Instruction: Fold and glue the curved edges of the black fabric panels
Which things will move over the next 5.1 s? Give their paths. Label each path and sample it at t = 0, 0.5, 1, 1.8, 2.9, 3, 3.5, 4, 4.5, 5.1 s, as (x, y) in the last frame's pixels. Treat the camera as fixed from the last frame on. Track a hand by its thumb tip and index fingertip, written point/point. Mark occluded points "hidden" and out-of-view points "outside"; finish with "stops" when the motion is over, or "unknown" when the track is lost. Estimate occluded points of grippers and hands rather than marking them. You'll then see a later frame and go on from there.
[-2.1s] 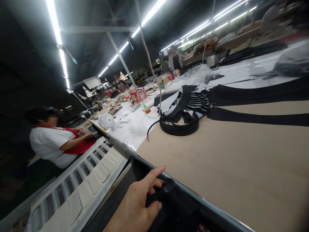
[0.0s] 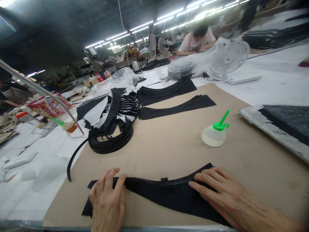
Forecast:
curved black fabric panel: (164, 193) (166, 197) (165, 197) (172, 200) (175, 199) (177, 200) (180, 201) (178, 200) (179, 201) (169, 199)
left hand: (119, 184)/(127, 175) (97, 200)/(108, 180) (85, 195)/(94, 184) (164, 190)/(172, 190) (166, 177)/(172, 175) (172, 182)/(178, 183) (175, 182)/(180, 188) (173, 176)/(178, 179) (179, 183)/(180, 185) (158, 180)/(164, 180)

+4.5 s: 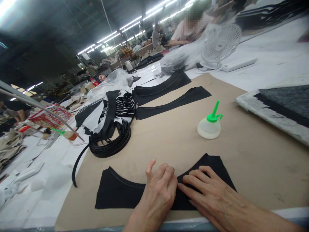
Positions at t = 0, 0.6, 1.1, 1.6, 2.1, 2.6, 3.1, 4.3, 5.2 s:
curved black fabric panel: (177, 197) (167, 195) (166, 201) (165, 201) (165, 200) (165, 202) (164, 201) (163, 202) (162, 202)
left hand: (175, 180)/(178, 181) (156, 178)/(162, 178) (155, 200)/(165, 190) (159, 206)/(163, 190) (156, 205)/(163, 192) (155, 206)/(162, 193) (160, 208)/(161, 190) (157, 212)/(161, 194) (154, 210)/(158, 191)
right hand: (191, 196)/(182, 193) (187, 198)/(176, 196) (170, 183)/(169, 190) (172, 186)/(171, 193) (173, 186)/(169, 193) (172, 190)/(170, 196) (169, 189)/(168, 195) (169, 194)/(167, 196) (170, 193)/(166, 191)

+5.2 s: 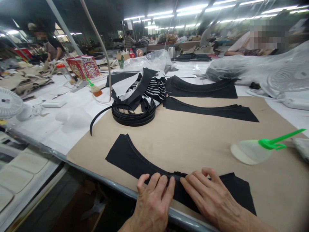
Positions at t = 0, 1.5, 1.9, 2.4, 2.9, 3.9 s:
curved black fabric panel: (178, 191) (185, 191) (187, 193) (188, 194) (187, 194) (185, 194)
clear glue bottle with green nozzle: (252, 151) (252, 151) (252, 151) (252, 151) (256, 158) (240, 186)
left hand: (170, 193)/(175, 179) (182, 197)/(184, 181) (185, 198)/(185, 182) (185, 197)/(185, 183) (183, 199)/(182, 181) (181, 201)/(181, 183)
right hand: (193, 187)/(182, 183) (203, 198)/(189, 186) (259, 172)/(263, 179) (239, 156)/(255, 152) (259, 167)/(244, 150) (233, 184)/(230, 167)

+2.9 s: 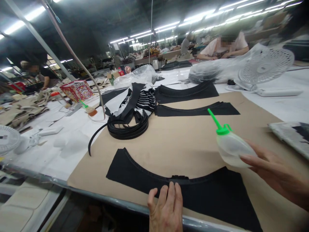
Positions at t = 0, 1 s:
clear glue bottle with green nozzle: (234, 149) (225, 177)
right hand: (238, 157)/(227, 143) (219, 176)/(219, 161)

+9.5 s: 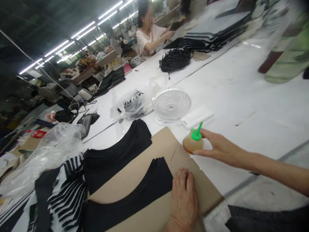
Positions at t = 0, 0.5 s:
amber glue bottle with green nozzle: (193, 142) (185, 164)
left hand: (190, 188)/(194, 176) (192, 196)/(201, 195)
right hand: (197, 149)/(195, 134) (207, 183)/(201, 165)

